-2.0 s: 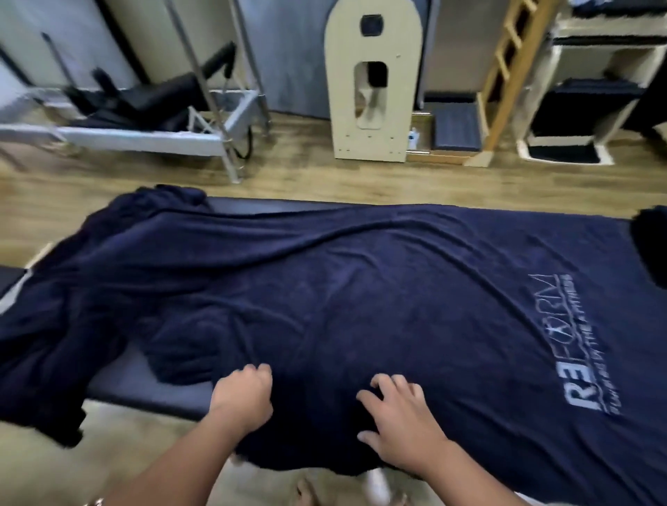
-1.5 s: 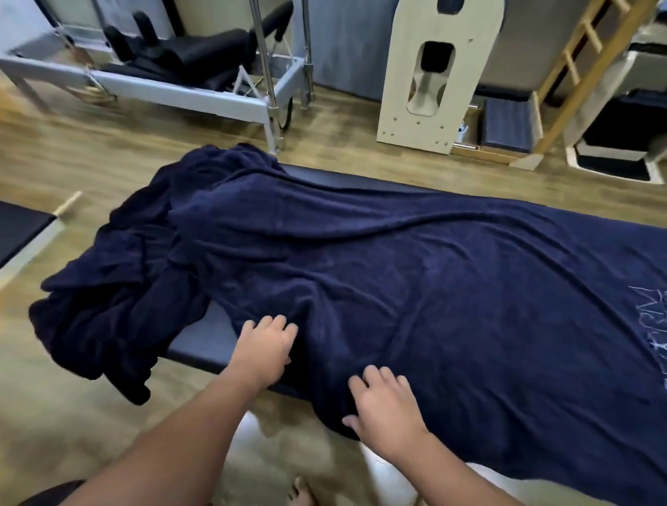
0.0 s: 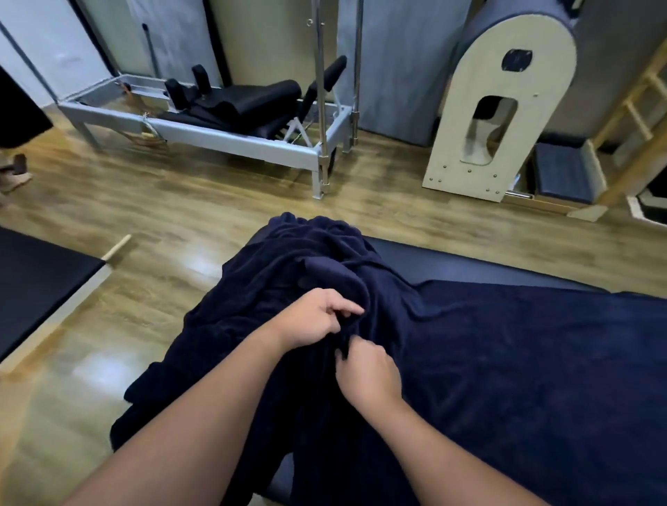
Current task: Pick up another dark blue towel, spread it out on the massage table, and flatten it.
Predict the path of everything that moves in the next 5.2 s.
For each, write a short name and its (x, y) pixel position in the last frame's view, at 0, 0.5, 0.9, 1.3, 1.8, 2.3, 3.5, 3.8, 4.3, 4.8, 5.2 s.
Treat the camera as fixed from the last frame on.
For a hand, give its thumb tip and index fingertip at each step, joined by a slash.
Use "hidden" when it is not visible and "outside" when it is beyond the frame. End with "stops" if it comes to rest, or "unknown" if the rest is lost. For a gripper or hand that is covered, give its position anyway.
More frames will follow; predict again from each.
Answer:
dark blue towel with white logo: (490, 376) (551, 410) (605, 419) (635, 423) (636, 439) (643, 456) (642, 444) (648, 447) (639, 438) (661, 450) outside
left hand: (328, 325)/(359, 309) (377, 287)/(382, 279) (414, 281)/(439, 279) (471, 309)/(478, 313) (429, 399)/(432, 378) (444, 439)/(439, 434) (492, 372)/(486, 367) (570, 337)/(560, 320) (564, 365)/(590, 345) (613, 340)/(607, 346) outside
right hand: (336, 347)/(348, 356) (384, 348)/(401, 361) (480, 417)/(485, 414) (410, 412)/(442, 402) (482, 457)/(487, 469) (415, 427)/(445, 448) outside outside outside outside outside

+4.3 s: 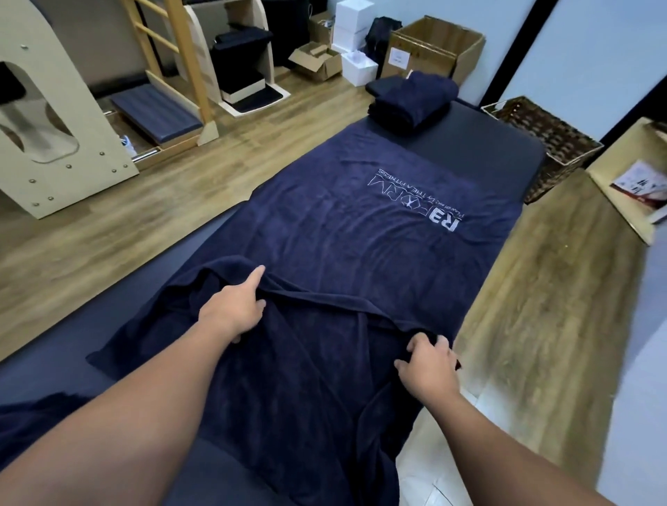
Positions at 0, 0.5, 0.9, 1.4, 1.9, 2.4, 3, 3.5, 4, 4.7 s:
dark blue towel with white logo: (328, 292) (338, 289) (392, 256) (416, 214) (420, 199) (414, 187) (414, 207) (434, 216) (451, 219) (447, 236)
left hand: (261, 297)/(261, 263) (263, 249)/(266, 256) (350, 195)/(299, 170) (389, 136)/(355, 96) (409, 146)/(388, 114) (459, 180)/(449, 152) (430, 260)/(428, 257) (475, 322)/(432, 328) (477, 324)/(461, 316) (467, 441)/(439, 398)
right hand: (396, 360)/(409, 351) (453, 345)/(433, 342) (509, 271)/(488, 266) (512, 210)/(493, 200) (509, 202)/(498, 195) (510, 202)/(506, 195) (481, 260)/(451, 232) (479, 273)/(442, 247) (488, 317)/(447, 283) (488, 318)/(456, 285)

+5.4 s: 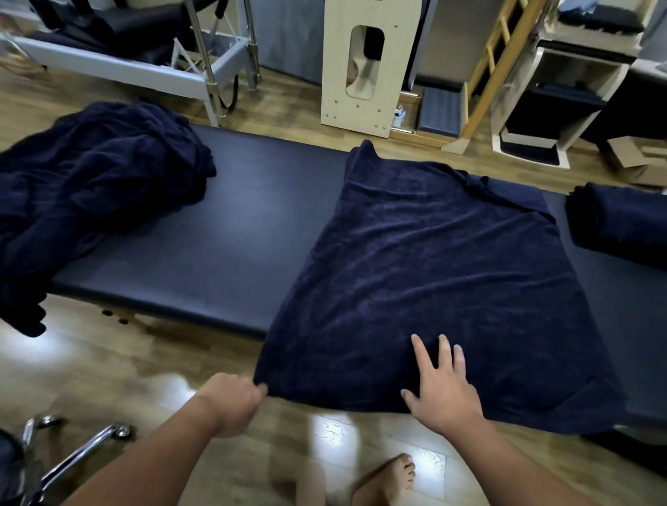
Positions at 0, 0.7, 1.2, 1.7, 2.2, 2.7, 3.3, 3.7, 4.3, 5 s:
dark blue towel with white logo: (443, 287) (449, 254) (443, 232) (445, 227) (441, 223) (445, 220) (436, 208) (418, 210) (416, 211) (381, 206)
left hand: (248, 400)/(258, 389) (341, 270)/(352, 251) (434, 232)/(440, 182) (432, 234)/(440, 182) (434, 231)/(441, 181) (358, 164)/(364, 159) (359, 169)/(355, 165) (341, 131)/(330, 122) (326, 173)/(307, 176) (317, 227)/(311, 224)
right hand: (402, 387)/(418, 332) (425, 276)/(433, 269) (487, 202)/(497, 191) (545, 179)/(548, 189) (469, 200)/(475, 184) (399, 193)/(396, 165) (397, 193)/(396, 167) (398, 194)/(394, 164) (358, 176)/(360, 160) (318, 160)/(311, 158)

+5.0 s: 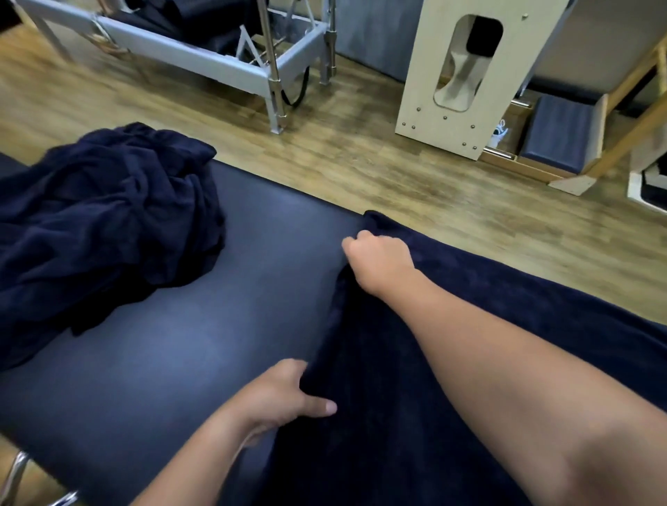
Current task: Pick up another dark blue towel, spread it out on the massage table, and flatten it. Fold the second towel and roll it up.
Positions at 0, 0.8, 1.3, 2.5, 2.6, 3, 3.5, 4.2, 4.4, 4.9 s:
dark blue towel with white logo: (459, 391) (498, 399) (489, 378) (522, 418) (516, 424) (519, 488) outside outside outside (583, 416)
left hand: (335, 413)/(330, 385) (401, 345)/(357, 297) (517, 364)/(508, 279) (527, 379)/(534, 288) (522, 375)/(536, 292) outside/(493, 469) outside outside outside (423, 297)/(427, 269)
right hand: (367, 260)/(357, 253) (417, 300)/(430, 271) (604, 336)/(640, 321) (636, 411)/outside outside outside outside outside outside outside

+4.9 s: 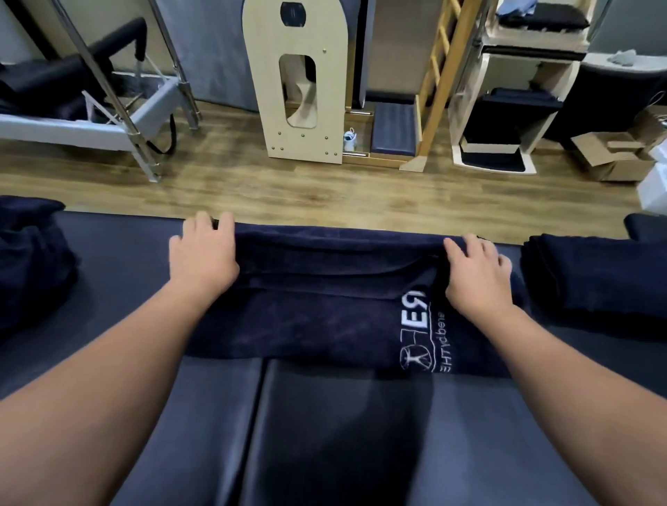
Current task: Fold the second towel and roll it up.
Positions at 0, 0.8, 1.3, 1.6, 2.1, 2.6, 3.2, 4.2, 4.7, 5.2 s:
dark blue towel with white logo: (349, 297) (340, 321) (334, 415) (330, 416) (326, 405) (323, 381) (279, 392) (234, 418) (297, 418) (295, 412)
left hand: (223, 255)/(219, 234) (243, 382)/(257, 370) outside/(227, 496) (173, 436)/(177, 375) (163, 336)/(171, 324) (182, 344)/(154, 352) (137, 432)/(130, 433) outside/(54, 500) (213, 416)/(173, 382) (331, 382)/(302, 334)
right hand: (459, 281)/(449, 248) (439, 414)/(414, 377) outside/(420, 482) (439, 469)/(446, 424) (469, 356)/(462, 335) (437, 293)/(434, 287) (200, 315)/(165, 297) (162, 322)/(157, 311) (267, 375)/(281, 340) (411, 322)/(434, 298)

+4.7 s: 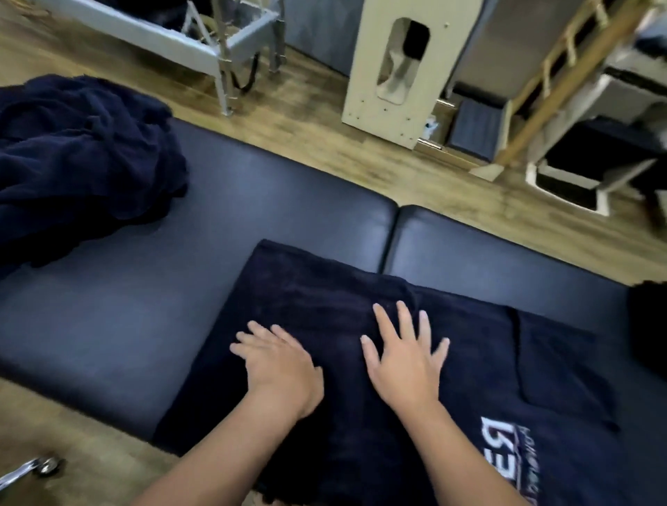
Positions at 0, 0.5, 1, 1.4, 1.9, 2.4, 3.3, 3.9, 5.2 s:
dark blue towel with white logo: (396, 386) (383, 379) (437, 378) (414, 383) (399, 389) (402, 396) (400, 393) (457, 389) (452, 399)
left hand: (313, 360)/(276, 318) (425, 361)/(402, 307) (506, 390)/(527, 354) (452, 378)/(476, 348) (348, 432)/(350, 392) (338, 429)/(348, 385) (373, 496)/(463, 487) (558, 424)/(578, 395) (522, 312)/(522, 322)
right hand: (368, 337)/(382, 307) (511, 326)/(533, 309) (502, 455)/(513, 415) (503, 480)/(520, 432) (421, 498)/(435, 486) outside outside outside (527, 482)/(554, 404)

